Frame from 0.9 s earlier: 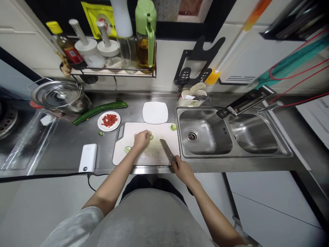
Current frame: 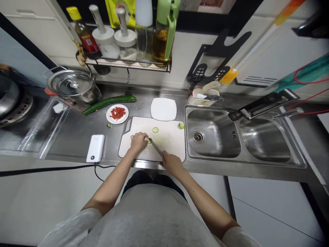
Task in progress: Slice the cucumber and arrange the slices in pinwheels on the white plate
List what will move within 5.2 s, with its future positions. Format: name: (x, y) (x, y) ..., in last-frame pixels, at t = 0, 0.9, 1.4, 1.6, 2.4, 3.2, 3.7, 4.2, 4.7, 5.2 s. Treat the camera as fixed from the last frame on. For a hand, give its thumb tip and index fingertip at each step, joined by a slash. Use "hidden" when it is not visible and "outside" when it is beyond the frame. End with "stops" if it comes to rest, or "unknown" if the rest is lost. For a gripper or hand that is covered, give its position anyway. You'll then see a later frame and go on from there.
kitchen knife with black handle: (159, 151) (160, 151) (163, 156) (164, 156) (165, 156) (172, 151) (167, 151) (161, 151) (166, 152) (164, 154)
thin cucumber slice: (155, 130) (155, 130) (155, 130) (155, 130) (155, 130) (156, 132) (150, 140) (150, 140) (149, 142) (152, 142)
thin cucumber slice: (149, 140) (150, 140) (150, 141) (150, 140) (134, 144) stops
left hand: (146, 140)/(148, 138) (146, 140)/(148, 138) (146, 140)/(148, 137) (147, 140)/(148, 138) (132, 141)/(134, 141) (155, 130)/(156, 129) (145, 135)/(145, 137) (147, 139)/(150, 136) (146, 142)/(149, 140) (152, 146)/(152, 140)
right hand: (164, 157)/(163, 156) (167, 158)/(163, 155) (171, 166)/(167, 162) (171, 165)/(169, 163) (171, 164)/(169, 163) (177, 161)/(177, 159) (172, 160)/(171, 159) (166, 158)/(166, 157) (172, 161)/(171, 160) (169, 162)/(168, 161)

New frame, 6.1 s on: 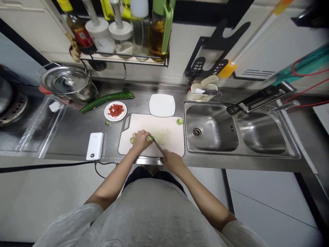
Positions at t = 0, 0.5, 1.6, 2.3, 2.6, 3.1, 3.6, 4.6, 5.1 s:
kitchen knife with black handle: (161, 150) (160, 148) (176, 148) (174, 140) (177, 138) (180, 131) stops
white square plate: (162, 105) (162, 105) (162, 105) (162, 105) (162, 105) (162, 105) (163, 105) (157, 127) (154, 140)
thin cucumber slice: (151, 138) (151, 138) (153, 139) (144, 141) (139, 139) stops
left hand: (152, 140)/(151, 136) (152, 140)/(151, 137) (151, 138)/(152, 137) (145, 141)/(143, 139) (140, 139)/(138, 137) (135, 136)/(133, 135) stops
right hand: (166, 156)/(164, 154) (166, 156)/(164, 154) (179, 156)/(178, 154) (176, 149)/(182, 142) (176, 148)/(183, 141) (181, 121)/(183, 117) (175, 106)/(175, 106) unknown

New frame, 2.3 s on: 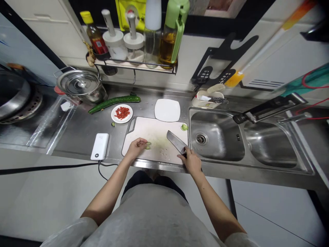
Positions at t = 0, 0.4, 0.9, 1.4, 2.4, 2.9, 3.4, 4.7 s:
white square plate: (168, 110) (168, 110) (168, 110) (168, 110) (161, 131) (158, 144) stops
thin cucumber slice: (148, 144) (144, 142) (139, 140) (141, 141) (141, 140) (141, 142) (145, 141) (154, 139)
left hand: (149, 144)/(147, 142) (144, 142)/(142, 140) (139, 139)/(138, 138) (140, 140)/(138, 139) (140, 139)/(138, 138) (142, 140)/(140, 138) (145, 140)/(143, 138) (154, 136)/(153, 137)
right hand: (179, 154)/(185, 148) (179, 154)/(187, 147) (186, 127)/(188, 122) (180, 111)/(180, 112) unknown

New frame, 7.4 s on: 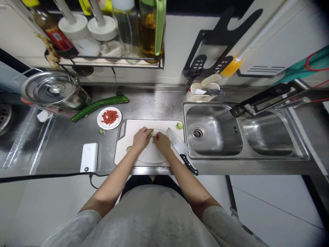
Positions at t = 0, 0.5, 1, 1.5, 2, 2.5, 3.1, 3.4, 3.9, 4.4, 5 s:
thin cucumber slice: (129, 149) (129, 149) (129, 149) (129, 149) (130, 150) (136, 151) (147, 150) (153, 142) (152, 134) stops
left hand: (150, 135)/(153, 130) (151, 135)/(153, 130) (131, 136)/(131, 132) (130, 150)/(129, 147) (128, 150)/(129, 150) (137, 152)/(135, 148) (145, 151)/(144, 143) (153, 146)/(150, 139) (152, 137)/(152, 133) stops
right hand: (155, 136)/(156, 138) (155, 135)/(156, 137) (162, 134)/(162, 135) (164, 142)/(163, 143) (155, 146)/(154, 147) (139, 150)/(138, 151) (151, 149)/(151, 151) (155, 142)/(158, 143) (155, 134)/(157, 135) stops

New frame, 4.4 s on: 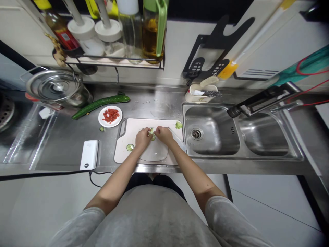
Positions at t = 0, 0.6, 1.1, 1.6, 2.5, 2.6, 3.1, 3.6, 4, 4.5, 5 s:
left hand: (150, 135)/(151, 131) (151, 135)/(150, 132) (151, 135)/(150, 133) (150, 135)/(149, 132) (151, 133)/(149, 133) (152, 133)/(149, 132) (127, 137)/(127, 136) (131, 149)/(128, 144) (130, 149)/(128, 145) (128, 148)/(128, 146) (127, 148)/(127, 147)
right hand: (156, 132)/(156, 133) (156, 132)/(157, 131) (158, 132)/(160, 132) (157, 132)/(159, 132) (158, 132)/(161, 132) (158, 132)/(160, 132) (171, 140)/(171, 143) (169, 152)/(168, 152) (154, 144)/(155, 141) (153, 148)/(152, 145) (151, 152)/(150, 150)

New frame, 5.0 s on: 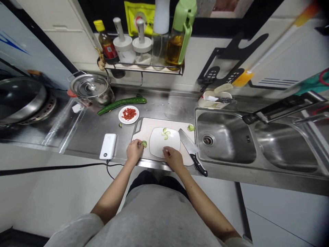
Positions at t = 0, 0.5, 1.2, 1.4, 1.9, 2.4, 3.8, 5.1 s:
thin cucumber slice: (143, 144) (153, 145) (165, 145) (169, 146) (174, 147) (175, 144) stops
left hand: (142, 144)/(141, 144) (154, 146)/(150, 142) (165, 143)/(163, 137) (169, 144)/(167, 137) (176, 147)/(173, 141) (174, 143)/(174, 138) (173, 144)/(174, 142) (170, 144)/(171, 141)
right hand: (165, 150)/(163, 148) (156, 145)/(155, 144) (168, 147)/(165, 147) (171, 148)/(169, 149) (176, 150)/(174, 151) (178, 147)/(176, 149) (177, 147)/(178, 148) (179, 146)/(177, 143)

